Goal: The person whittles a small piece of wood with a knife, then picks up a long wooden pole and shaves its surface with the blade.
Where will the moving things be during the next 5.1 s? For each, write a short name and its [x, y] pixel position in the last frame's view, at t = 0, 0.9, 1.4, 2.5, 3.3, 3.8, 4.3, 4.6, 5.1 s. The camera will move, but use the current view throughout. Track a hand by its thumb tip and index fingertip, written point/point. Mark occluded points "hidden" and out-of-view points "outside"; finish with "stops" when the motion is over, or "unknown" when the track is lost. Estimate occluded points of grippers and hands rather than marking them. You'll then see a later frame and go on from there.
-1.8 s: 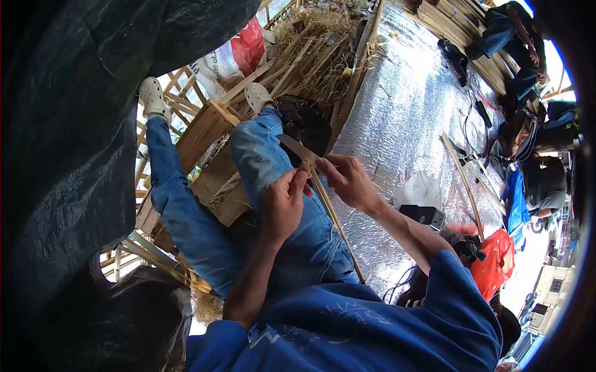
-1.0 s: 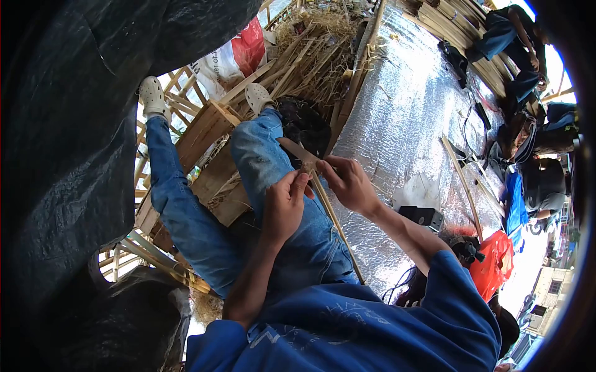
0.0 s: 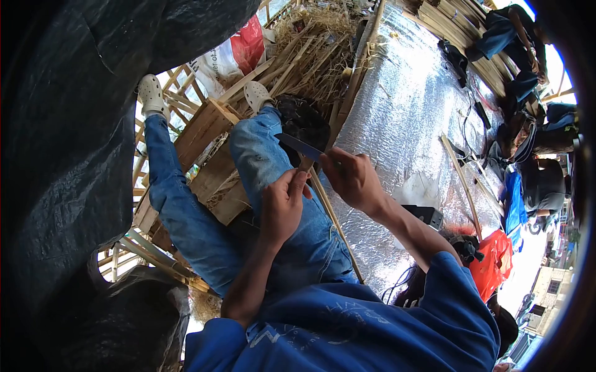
knife with green handle: [311, 153] [307, 154] [308, 152] [327, 143] [308, 168] [308, 166] [309, 167] [309, 167] [295, 160]
left hand: [304, 173]/[309, 178] [303, 169]/[311, 177] [303, 170]/[307, 176] [302, 171]/[309, 176] [301, 165]/[307, 181] [297, 161]/[306, 174] [299, 163]/[310, 175] [294, 164]/[303, 172] [287, 159]/[298, 178]
right hand: [326, 160]/[332, 168] [318, 156]/[323, 164] [320, 159]/[323, 164] [341, 148]/[342, 167] [314, 177]/[335, 187] [320, 171]/[331, 176] [317, 174]/[332, 180] [315, 175]/[326, 178] [310, 176]/[315, 159]

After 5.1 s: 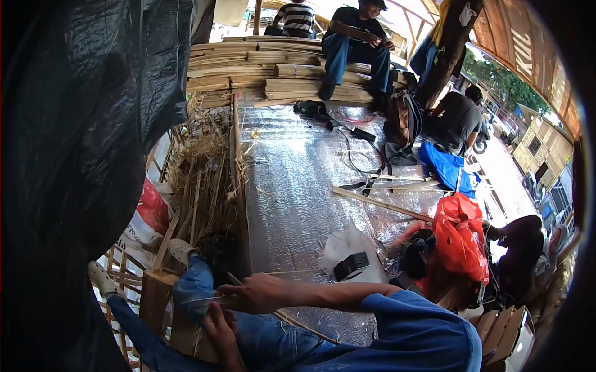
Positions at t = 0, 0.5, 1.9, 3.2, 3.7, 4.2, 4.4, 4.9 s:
right hand: [229, 305]/[229, 291] [227, 306]/[218, 291] [227, 302]/[214, 296] [221, 301]/[215, 289] [222, 305]/[225, 287] [221, 302]/[217, 293] [223, 303]/[219, 291] [222, 304]/[223, 290]

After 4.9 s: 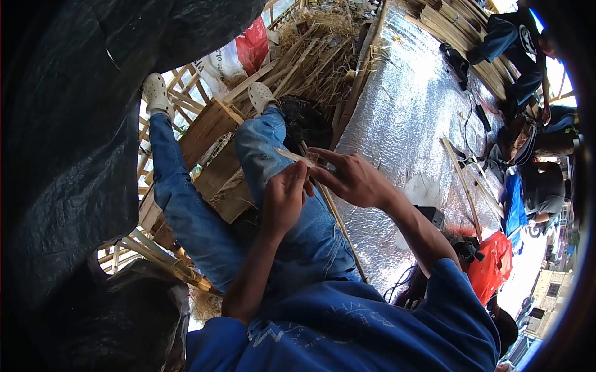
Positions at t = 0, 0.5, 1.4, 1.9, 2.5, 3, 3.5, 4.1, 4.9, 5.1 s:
knife with green handle: [314, 165] [317, 165] [318, 158] [312, 159] [315, 161] [326, 141] [322, 170] [320, 159] [309, 167] [308, 167]
right hand: [313, 170]/[315, 155] [314, 172]/[322, 145] [323, 153]/[320, 185] [319, 159]/[315, 160] [315, 168]/[309, 151] [332, 147]/[328, 144] [326, 179]/[335, 179] [327, 160]/[327, 155] [317, 171]/[319, 165] [318, 173]/[321, 170]

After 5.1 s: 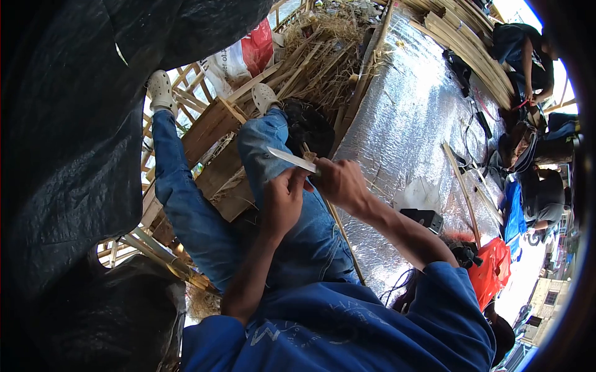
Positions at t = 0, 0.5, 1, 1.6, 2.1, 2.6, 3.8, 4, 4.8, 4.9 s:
knife with green handle: [309, 166] [316, 159] [348, 151] [322, 154] [321, 150] [337, 145] [332, 146] [324, 160] [316, 168] [315, 168]
left hand: [306, 167]/[309, 173] [305, 167]/[309, 174] [300, 167]/[311, 174] [302, 167]/[311, 175] [301, 166]/[310, 173] [307, 160]/[311, 149] [305, 165]/[305, 154] [303, 167]/[307, 163] [294, 161]/[306, 183] [297, 161]/[309, 183]
right hand: [318, 173]/[321, 170] [322, 163]/[323, 162] [349, 159]/[346, 167] [329, 156]/[336, 168] [326, 153]/[330, 162] [344, 151]/[344, 166] [340, 158]/[339, 161] [331, 167]/[335, 172] [327, 177]/[340, 180] [325, 177]/[339, 180]

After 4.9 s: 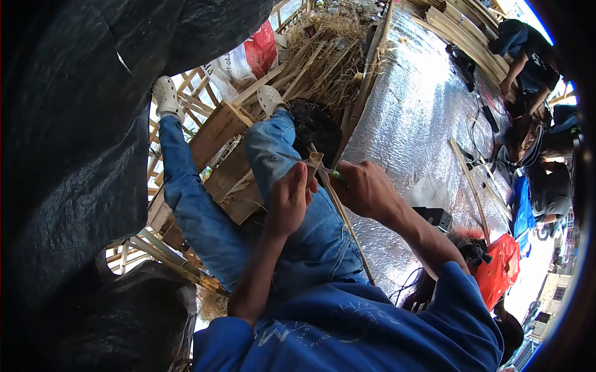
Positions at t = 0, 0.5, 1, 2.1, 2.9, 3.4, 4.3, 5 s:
left hand: [304, 164]/[316, 185] [303, 163]/[317, 183] [305, 160]/[323, 175] stops
right hand: [333, 178]/[346, 181] [332, 172]/[345, 180] [333, 172]/[343, 182] [327, 167]/[344, 179] [330, 165]/[346, 178] [328, 172]/[343, 184] [333, 165]/[347, 175] [332, 169]/[343, 178]

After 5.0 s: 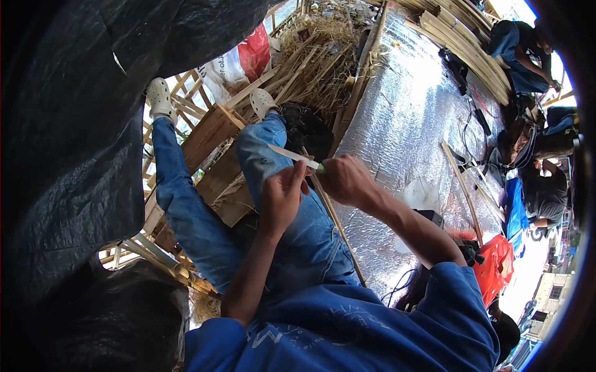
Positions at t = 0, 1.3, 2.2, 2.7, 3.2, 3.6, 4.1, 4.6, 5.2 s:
knife with green handle: [310, 163] [309, 166] [366, 164] [358, 158] [313, 170] [312, 170] [314, 168] [314, 172] [327, 171]
left hand: [302, 162]/[312, 176] [300, 160]/[313, 178] [315, 180]/[309, 155] [312, 180]/[309, 163] [298, 167]/[299, 161] [293, 160]/[307, 176] [294, 158]/[311, 179] [296, 158]/[312, 173] [299, 161]/[313, 169]
right hand: [322, 172]/[333, 180] [314, 169]/[332, 182] [365, 177]/[369, 172] [357, 168]/[362, 165] [325, 175]/[332, 190] [320, 175]/[318, 186] [321, 176]/[336, 186] [321, 177]/[337, 188] [332, 182]/[344, 184]

